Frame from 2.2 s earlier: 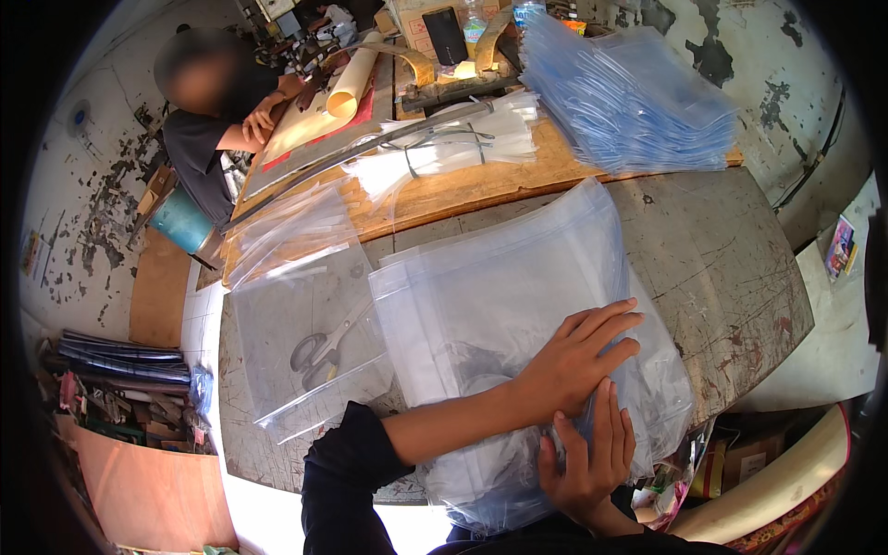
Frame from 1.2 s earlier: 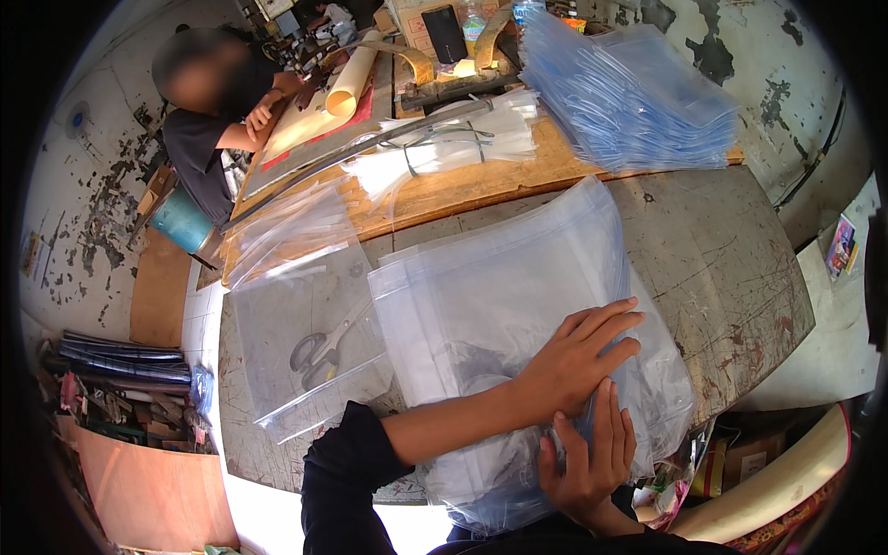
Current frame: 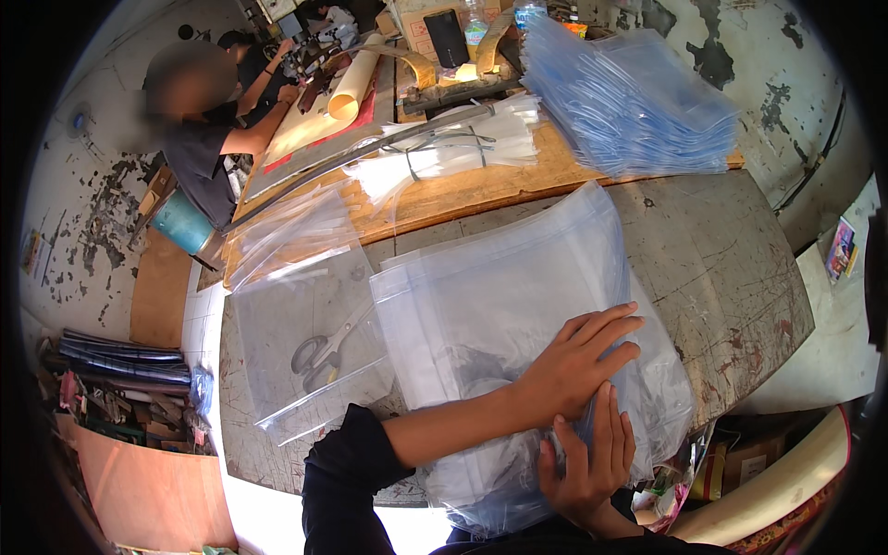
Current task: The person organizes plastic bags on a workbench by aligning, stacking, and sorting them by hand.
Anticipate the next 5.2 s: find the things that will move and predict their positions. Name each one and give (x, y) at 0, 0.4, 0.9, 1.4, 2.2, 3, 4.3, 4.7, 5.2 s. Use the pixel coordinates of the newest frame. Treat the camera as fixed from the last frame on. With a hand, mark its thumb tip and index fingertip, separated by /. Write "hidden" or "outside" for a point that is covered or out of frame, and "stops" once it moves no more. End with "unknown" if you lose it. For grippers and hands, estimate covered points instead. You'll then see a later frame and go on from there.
stack of clear plastic bags: (516, 344) (513, 350) (530, 352) (523, 352) (527, 347) (522, 346) (519, 346) (528, 353) (536, 362)
right hand: (550, 440)/(562, 417) (561, 494)/(568, 471) outside (657, 432)/(679, 406) (635, 455)/(655, 428) (661, 434)/(688, 402) (640, 447)/(649, 419) (682, 438)/(682, 401) (665, 425)/(696, 375)

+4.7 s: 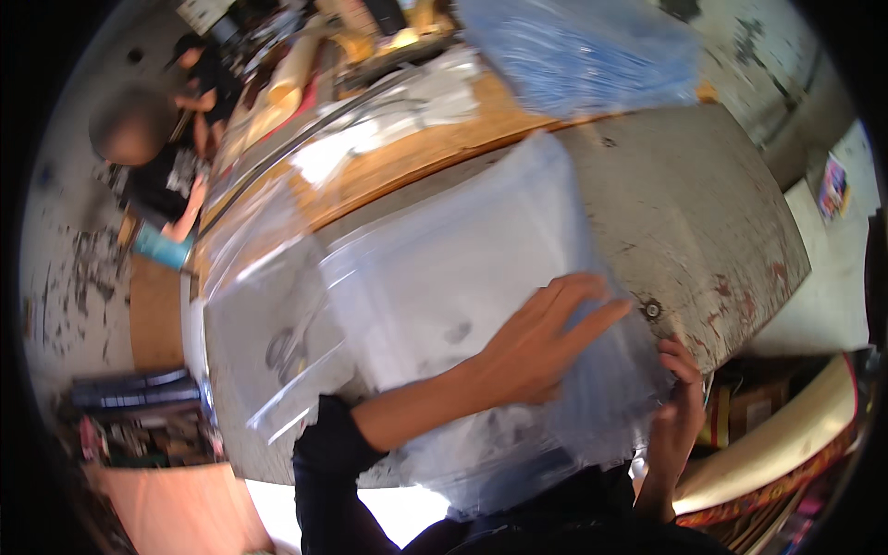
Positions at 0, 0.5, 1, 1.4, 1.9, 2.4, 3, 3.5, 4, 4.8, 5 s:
stack of clear plastic bags: (486, 319) (498, 326) (493, 345) (493, 345) (493, 345) (493, 345) (497, 335) (489, 333) (492, 329) (490, 285) (439, 149)
single clear plastic bag: (275, 336) (275, 336) (279, 345) (179, 340) (385, 340) (727, 227) (705, 215) stops
left hand: (568, 350)/(616, 298) (279, 333)/(249, 298) (226, 380)/(224, 371) (135, 382)/(128, 356) (318, 448)/(304, 401) (357, 421)/(336, 378) (392, 424)/(359, 376) (421, 446)/(377, 379) (378, 217)/(371, 202) (341, 241)/(343, 217) (255, 237)/(244, 204)
right hand: (663, 403)/(663, 358) (646, 386)/(677, 328) (659, 328)/(675, 268) (347, 442)/(384, 401) (642, 73)/(563, 20) (775, 304)/(783, 291) (696, 267)/(673, 242) (585, 283)/(581, 263) (728, 362)/(725, 334) (634, 327)/(655, 265) (650, 227)/(673, 164)

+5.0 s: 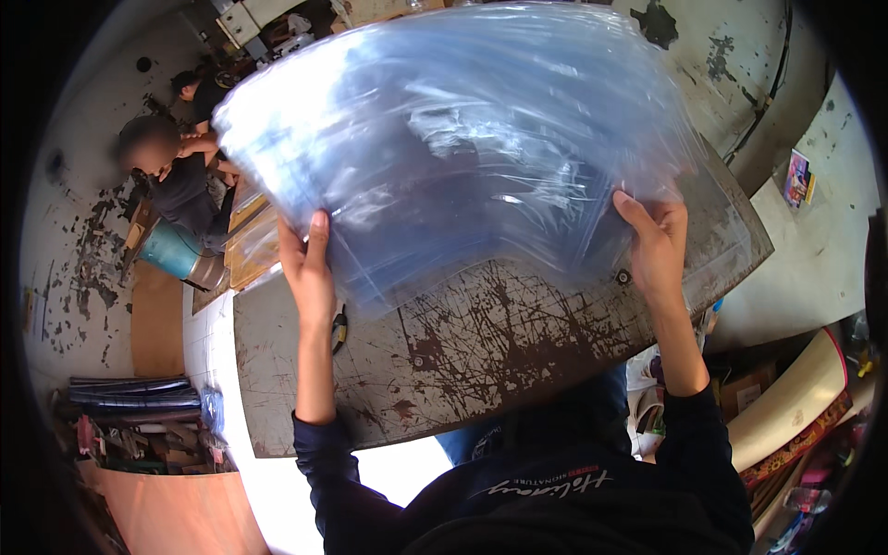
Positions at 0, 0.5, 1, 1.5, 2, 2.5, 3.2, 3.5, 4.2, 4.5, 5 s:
stack of clear plastic bags: (465, 160) (462, 168) (246, 303) (282, 360) (283, 350) stops
black-handled scissors: (340, 326) (340, 326) (345, 318) (351, 310) (461, 305) (587, 283) (578, 291) stops
left hand: (325, 215)/(308, 192) (357, 247)/(331, 217) (227, 418)/(231, 403) (278, 419)/(275, 412) (271, 458)/(269, 450) (346, 397)/(326, 387) (437, 420)/(430, 405) (444, 426)/(443, 419) stops
right hand: (612, 207)/(628, 164) (596, 210)/(612, 183) (225, 164)/(254, 149) (370, 291)/(357, 285) (511, 283)/(486, 286) (623, 262)/(600, 261) (567, 90)/(563, 58) (594, 57)/(601, 62) (593, 66)/(596, 73) (553, 111)/(568, 84) (565, 42)/(589, 36)

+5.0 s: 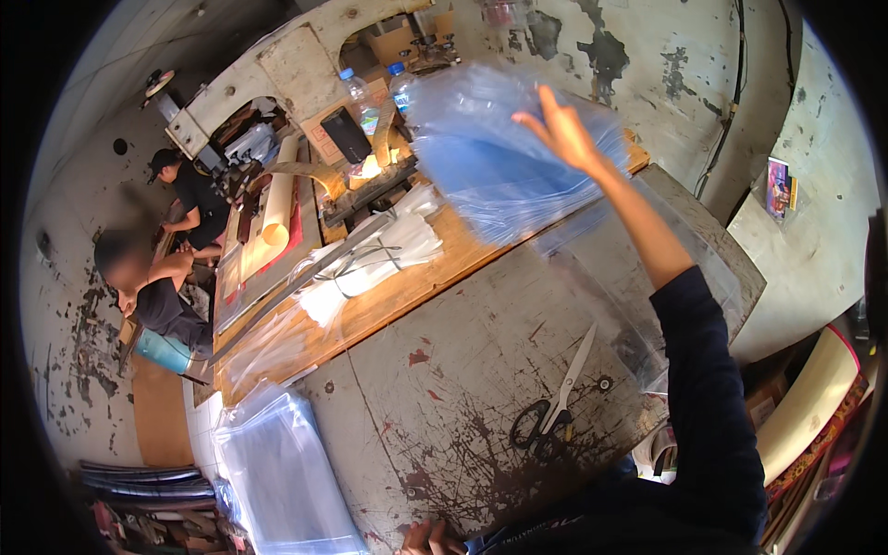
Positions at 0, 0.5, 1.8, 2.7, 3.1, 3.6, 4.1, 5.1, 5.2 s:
stack of bluish clear plastic bags: (516, 139) (502, 150) (488, 135) (510, 145) (521, 133) (494, 161) (495, 155) (519, 145) (521, 143)
left hand: (448, 526)/(448, 519) (454, 531)/(454, 522) (464, 523)/(465, 520) (420, 386)/(426, 373) (460, 172)/(451, 145) (410, 362)/(378, 309) (274, 481)/(272, 450) (321, 315)/(319, 260) (375, 253)/(378, 203)
right hand: (510, 122)/(536, 104) (509, 197)/(521, 144) (546, 129)/(557, 113) (524, 126)/(509, 112) (503, 173)/(498, 133) (524, 142)/(510, 116) (525, 129)/(490, 112) (524, 142)/(525, 113) (524, 146)/(525, 114)

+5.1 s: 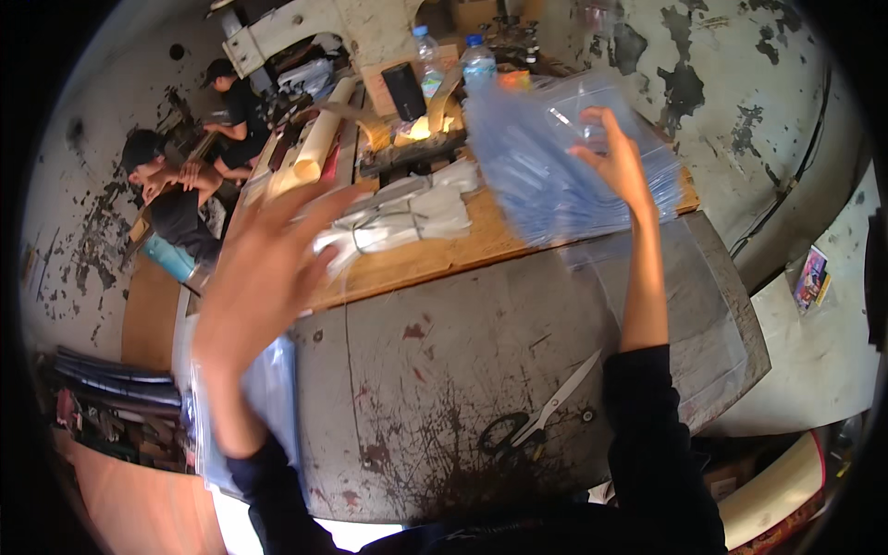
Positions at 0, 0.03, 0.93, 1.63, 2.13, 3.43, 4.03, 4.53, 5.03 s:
left hand: (317, 267)/(329, 210) (390, 216)/(408, 164) (485, 131)/(495, 118) (510, 150)/(513, 127) (512, 157)/(499, 120) (501, 171)/(496, 129) (521, 137)/(505, 111) (506, 172)/(497, 114) (530, 145)/(508, 96)
right hand: (576, 145)/(586, 115) (575, 148)/(585, 116) (552, 140)/(558, 120) (543, 158)/(549, 129) (560, 140)/(550, 119) (563, 142)/(551, 124) (545, 168)/(548, 133) (557, 147)/(548, 128) (555, 167)/(544, 128)

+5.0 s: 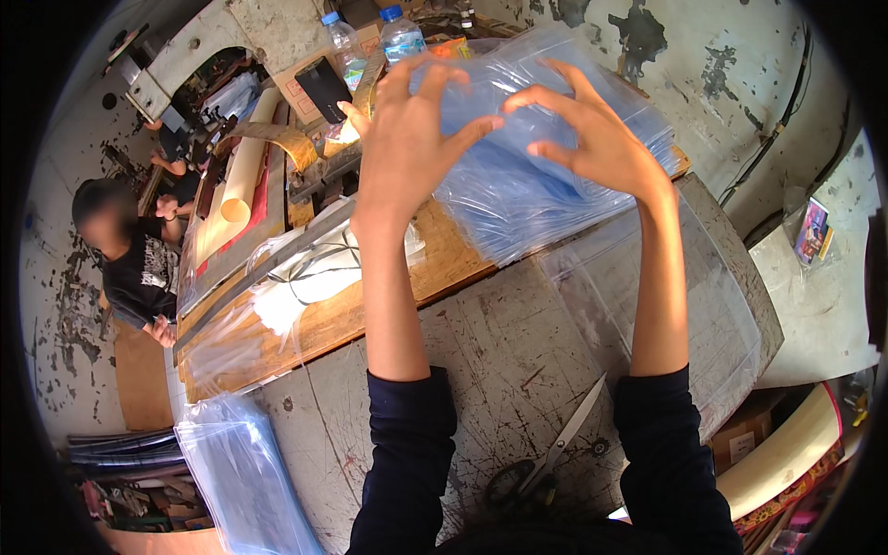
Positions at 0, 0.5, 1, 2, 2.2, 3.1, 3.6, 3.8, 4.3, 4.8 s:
stack of bluish clear plastic bags: (538, 115) (534, 118) (533, 118) (524, 117) (510, 107) (438, 486) (466, 486) (469, 478) (478, 489) (508, 465)
left hand: (494, 136)/(456, 76) (488, 154)/(447, 68) (468, 201)/(425, 74) (232, 192)/(215, 149) (119, 360)/(119, 309) (316, 523)/(334, 509) (398, 543)/(350, 491) outside/(357, 491) outside/(359, 504) outside
right hand: (531, 157)/(510, 110) (531, 147)/(505, 110) (522, 128)/(543, 30) (516, 125)/(548, 69) (552, 65)/(571, 20) (574, 504)/(544, 517) (592, 494)/(608, 440) (607, 488)/(624, 431) (601, 501)/(619, 426) (591, 506)/(612, 434)

